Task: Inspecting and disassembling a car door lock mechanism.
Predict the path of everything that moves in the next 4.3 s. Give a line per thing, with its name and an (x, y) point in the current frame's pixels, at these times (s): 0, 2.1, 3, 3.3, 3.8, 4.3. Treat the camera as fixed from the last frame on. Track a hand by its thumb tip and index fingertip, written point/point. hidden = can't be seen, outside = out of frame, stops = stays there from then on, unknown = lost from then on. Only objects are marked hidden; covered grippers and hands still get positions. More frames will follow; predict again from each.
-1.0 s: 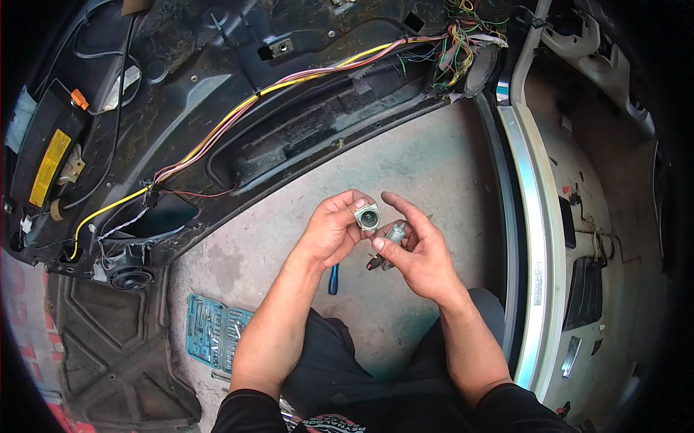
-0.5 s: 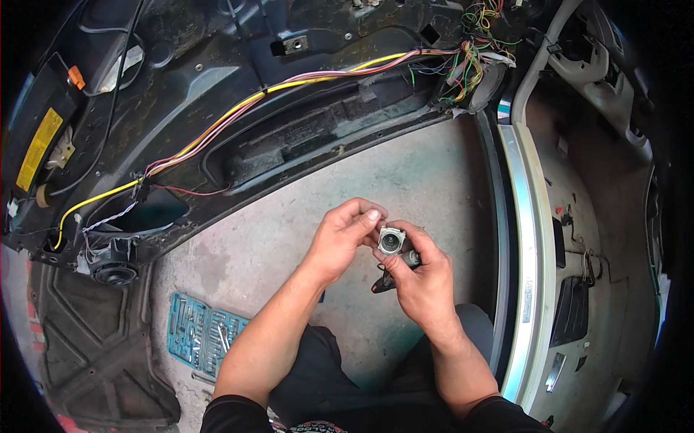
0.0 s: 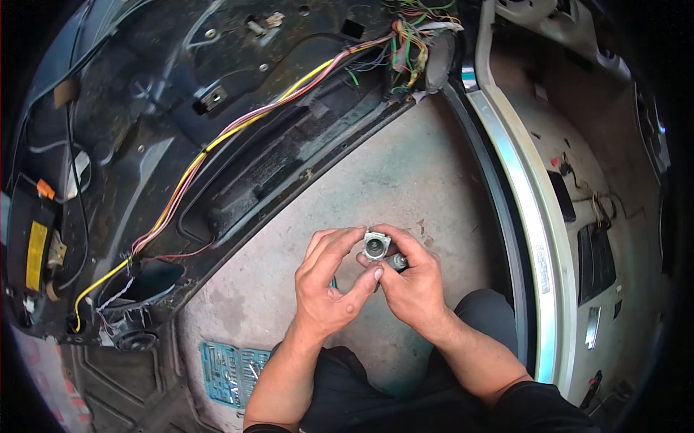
left hand: (373, 269)/(362, 231) (372, 264)/(358, 232) (372, 265)/(359, 235) (372, 266)/(363, 236) (369, 272)/(353, 219) (376, 268)/(381, 249)

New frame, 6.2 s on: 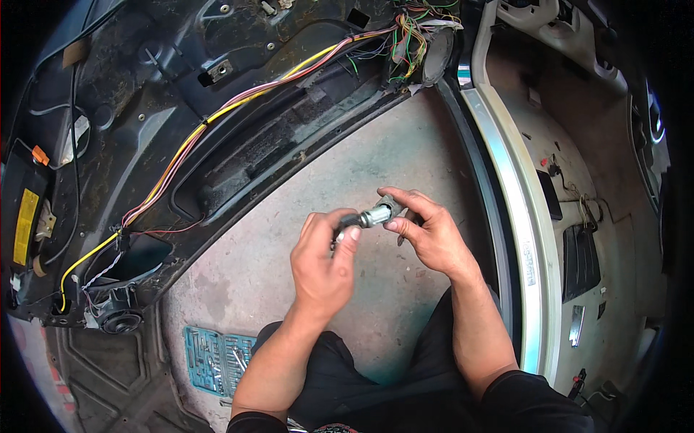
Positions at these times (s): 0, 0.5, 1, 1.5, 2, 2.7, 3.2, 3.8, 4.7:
metal lock housing: (389, 208) (392, 207) (389, 207) (393, 211) (391, 215) (382, 221) stops
lock cylinder with black-headed keys: (363, 220) (347, 214) (346, 216) (355, 224) (371, 231) (376, 234) (368, 235) (355, 237) (358, 240)
left hand: (353, 230)/(348, 217) (335, 216)/(343, 212) (332, 219)/(345, 214) (346, 236)/(342, 221) (359, 245)/(360, 229) (365, 245)/(373, 227) (369, 243)/(366, 225) (367, 240)/(354, 231) (364, 242)/(355, 237)
right hand: (386, 226)/(381, 192) (389, 223)/(386, 191) (391, 223)/(386, 190) (394, 224)/(380, 192) (392, 227)/(375, 197) (388, 233)/(369, 207) stops

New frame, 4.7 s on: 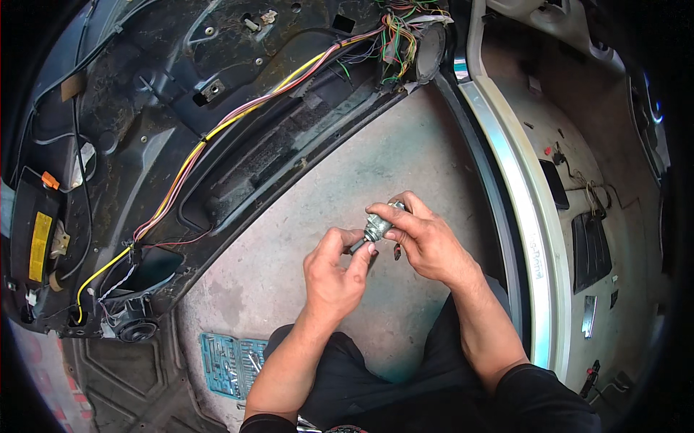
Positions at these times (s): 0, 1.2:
metal lock housing: (378, 224) (397, 225)
left hand: (366, 244)/(357, 239) (370, 245)/(368, 248)
right hand: (389, 231)/(372, 208) (382, 251)/(382, 206)

